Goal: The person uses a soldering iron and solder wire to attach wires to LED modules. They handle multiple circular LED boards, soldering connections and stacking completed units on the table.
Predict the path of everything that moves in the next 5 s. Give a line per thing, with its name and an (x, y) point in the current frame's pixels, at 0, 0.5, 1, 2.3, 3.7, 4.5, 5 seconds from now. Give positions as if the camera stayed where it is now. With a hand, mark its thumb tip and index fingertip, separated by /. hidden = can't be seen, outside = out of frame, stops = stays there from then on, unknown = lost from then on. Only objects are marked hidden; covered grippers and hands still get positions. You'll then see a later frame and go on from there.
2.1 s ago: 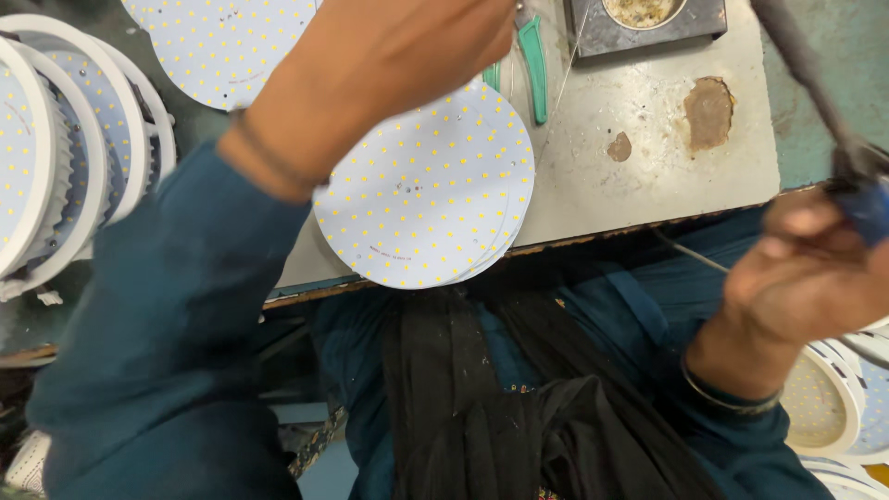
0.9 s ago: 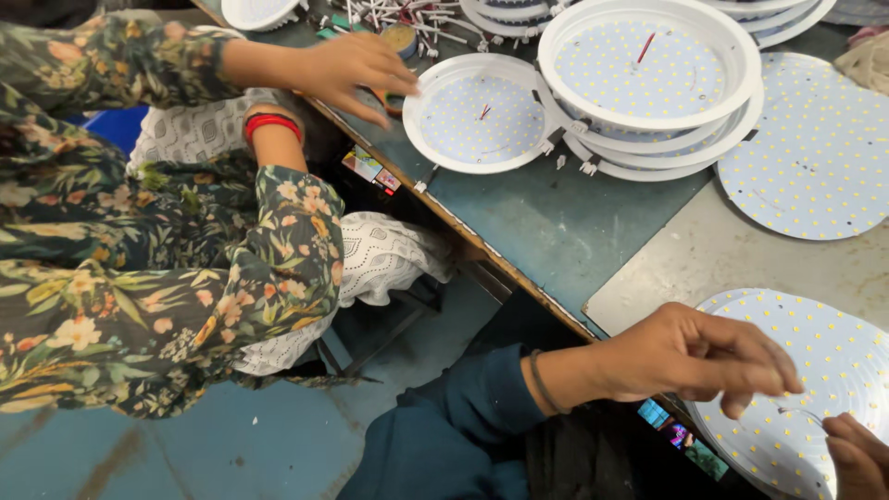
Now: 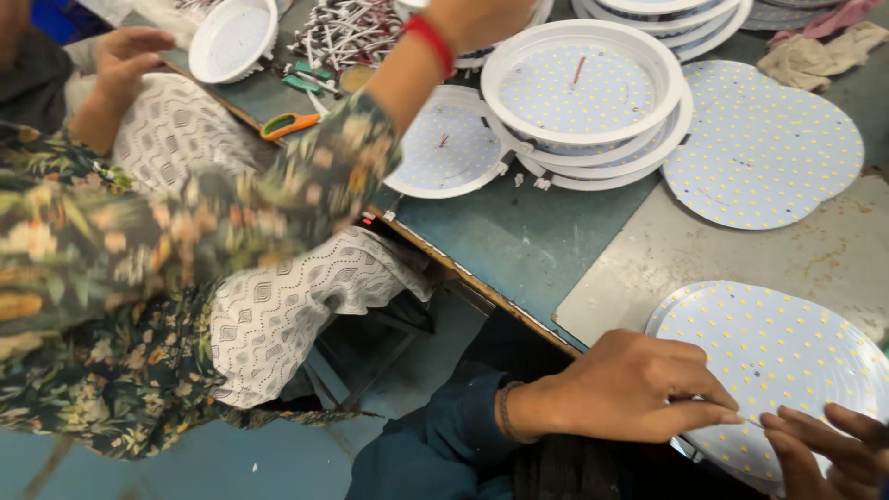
piece of solder wire: (747, 421) hidden hidden hidden hidden (773, 244) (777, 243)
round LED board: (761, 378) (761, 378) (761, 378) (824, 298) stops
stack of round LED boards: (768, 386) (768, 386) (768, 386) (815, 303) (807, 307) stops
left hand: (731, 426)/(719, 418) (885, 292)/(873, 279) outside (792, 405)/(839, 325) (851, 275)/(842, 271) (773, 292)/(773, 287) (768, 289)/(778, 288)
right hand: (770, 446)/(775, 434) outside outside outside outside outside outside

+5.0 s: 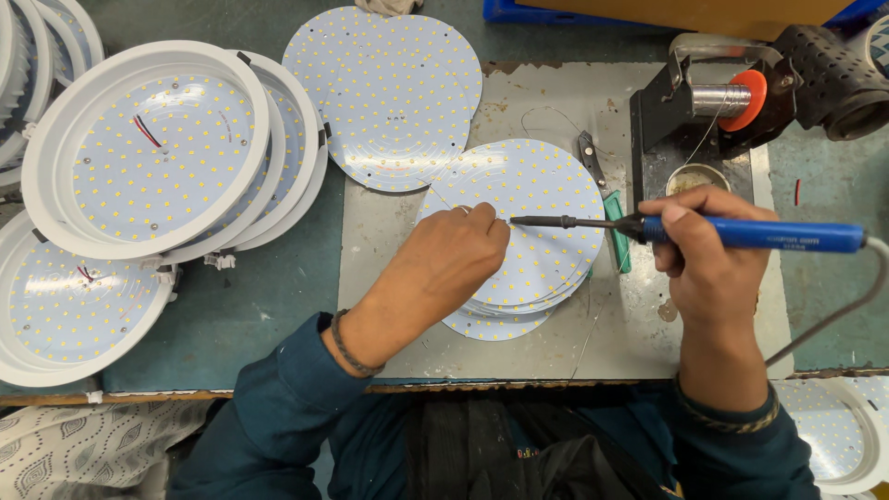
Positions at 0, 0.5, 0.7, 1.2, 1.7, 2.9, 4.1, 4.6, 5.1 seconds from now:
blue soldering iron: (667, 229) (665, 222) (661, 232) (668, 221) (662, 222) (677, 222) hidden hidden (520, 241)
piece of solder wire: (451, 206) (456, 193) (456, 189) (463, 181) (457, 175) (455, 282) hidden hidden hidden
round LED board: (514, 222) (514, 222) (514, 222) (514, 222) (514, 222) (512, 218) (322, 85) (326, 66) (326, 66)
left hand: (475, 248)/(478, 244) (479, 244)/(481, 244) (476, 246)/(481, 244) (471, 238)/(472, 237) (473, 237)/(472, 238) (448, 282)/(450, 266) (313, 83)/(316, 90) (335, 284)/(332, 283) (346, 326)/(347, 320)
right hand: (676, 210)/(651, 212) (654, 210)/(635, 203) (647, 222)/(632, 212) (662, 205)/(641, 200) (657, 205)/(638, 202) (697, 210)/(665, 210) unknown

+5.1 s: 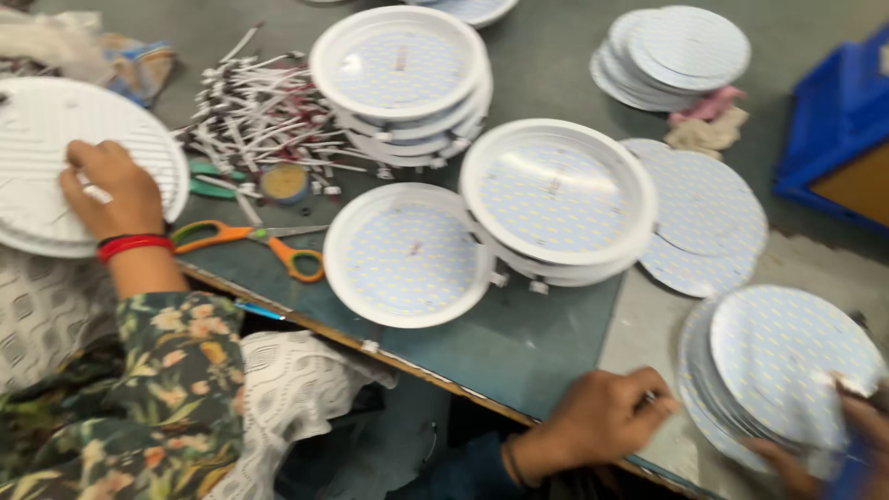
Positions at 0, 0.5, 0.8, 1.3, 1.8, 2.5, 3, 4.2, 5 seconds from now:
blue soldering iron: (864, 424) (796, 414) (795, 402) (833, 437) (860, 478) outside outside outside outside
piece of solder wire: hidden (647, 372) (653, 377) hidden hidden hidden (767, 444) (795, 458) (777, 460)
round LED board: (797, 364) (801, 376) (791, 370) (784, 380) (802, 428) (817, 430) stops
stack of round LED boards: (781, 375) (772, 381) (766, 374) (765, 388) (785, 422) (803, 428) stops
left hand: (674, 406)/(657, 400) (651, 371)/(638, 374) (653, 376)/(638, 371) (829, 306)/(815, 289) (798, 340)/(787, 319) outside (749, 455)/(748, 446) (775, 475)/(773, 464) (758, 478)/(754, 469)
right hand: (754, 457)/(851, 424) (716, 452)/(773, 413) (710, 449)/(769, 402) (713, 469)/(819, 421) (734, 495)/(833, 469) (806, 489)/(868, 475) outside outside outside

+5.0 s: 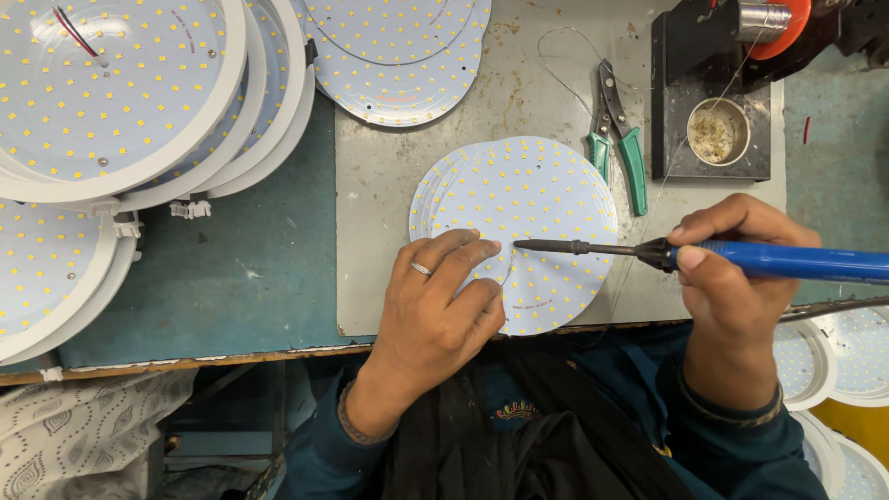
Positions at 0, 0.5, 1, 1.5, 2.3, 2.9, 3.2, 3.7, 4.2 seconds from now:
blue soldering iron: (688, 257) (698, 255) (706, 253) (701, 256) (751, 256) (793, 241) (737, 248) (710, 247) (711, 254)
piece of solder wire: (507, 268) (512, 273) (518, 269) (520, 262) (478, 339) (504, 282) (519, 251) (524, 245) (526, 245)
round LED board: (524, 236) (524, 236) (524, 236) (524, 236) (494, 273) (376, 7) (401, 28) stops
left hand: (496, 294)/(486, 293) (498, 295)/(488, 294) (503, 295)/(498, 288) (509, 286)/(502, 279) (455, 361)/(447, 360) (422, 116)/(414, 116) (501, 268)/(499, 266) (511, 266)/(505, 265) (514, 259)/(507, 261)
right hand: (693, 252)/(685, 243) (708, 251)/(700, 242) (721, 251)/(712, 240) (714, 252)/(709, 233) (786, 261)/(770, 259) (837, 246)/(812, 247) (768, 246)/(749, 238) (725, 240)/(710, 237) (732, 248)/(718, 239)

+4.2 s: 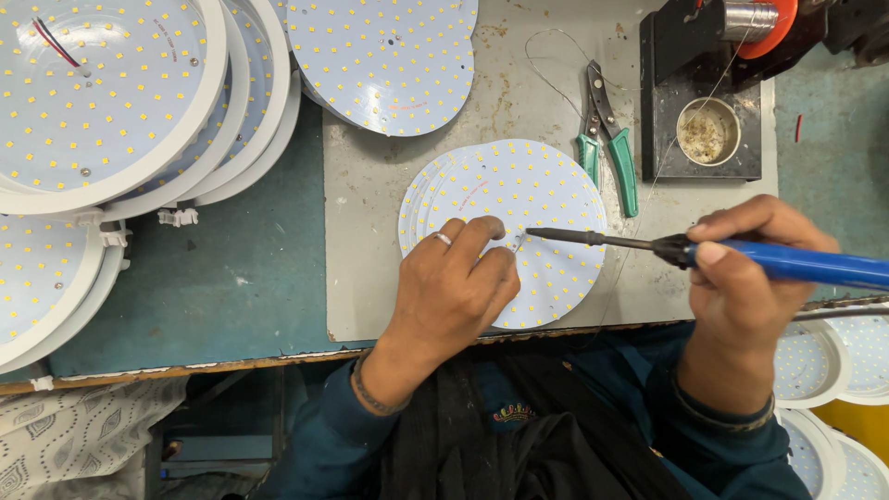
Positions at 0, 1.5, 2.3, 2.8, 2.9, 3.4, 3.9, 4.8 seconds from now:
blue soldering iron: (702, 254) (695, 254) (784, 245) (705, 240) (701, 240) (693, 244) (708, 245) (686, 253)
piece of solder wire: (518, 247) hidden hidden (515, 245) (519, 240) (522, 233) (506, 231) hidden
round LED board: (515, 233) (515, 233) (418, 178) outside stops
left hand: (506, 262)/(499, 263) (483, 294)/(481, 293) (367, 260)/(360, 247) (499, 269)/(493, 266) (501, 264)/(493, 268) (501, 257)/(493, 261) (492, 253)/(479, 260) (494, 282)/(485, 280)
right hand: (722, 248)/(709, 239) (704, 250)/(696, 245) (823, 256)/(802, 255) (727, 241)/(714, 235) (715, 235)/(703, 233) (702, 239)/(693, 235) (728, 239)/(717, 231) (700, 249)/(694, 237)

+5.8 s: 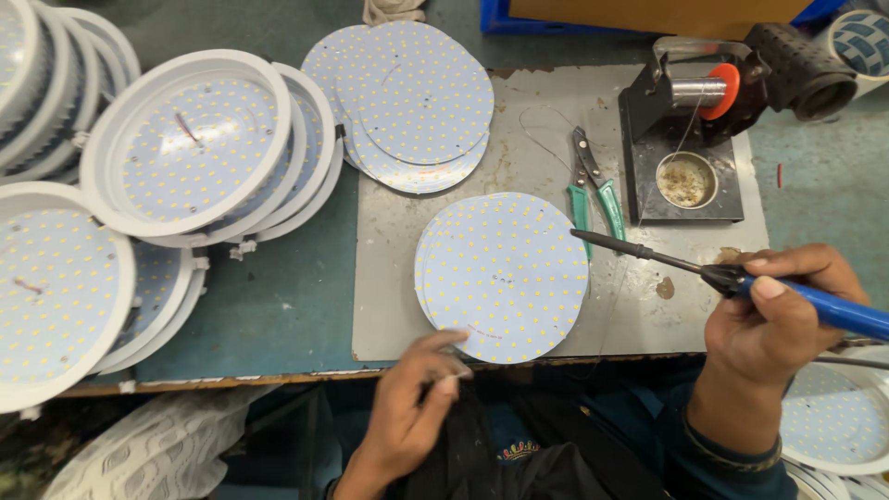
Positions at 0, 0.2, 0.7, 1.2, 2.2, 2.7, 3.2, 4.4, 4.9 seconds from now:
blue soldering iron: (743, 285) (739, 285) (736, 286) (697, 291) (619, 292) (623, 290) (627, 292) (677, 295) (748, 291)
round LED board: (503, 281) (494, 282) (465, 332) (407, 111) (411, 133) stops
round LED board: hidden hidden (487, 278) (487, 278) (487, 278) (487, 278) (487, 278) (485, 280) (437, 299)
left hand: (451, 381)/(453, 379) (444, 370)/(447, 369) (397, 392)/(399, 384) (423, 158)/(419, 164) (467, 307)/(455, 308) (468, 305)/(456, 310) (471, 316)/(463, 313) (463, 398)/(457, 397) (369, 328)/(372, 322)
right hand: (775, 294)/(766, 289) (775, 293)/(762, 292) (762, 302)/(751, 300) (721, 286)/(708, 281) (607, 287)/(611, 283) (618, 286)/(620, 279) (625, 291)/(627, 282) (693, 296)/(689, 293) (778, 303)/(765, 302)

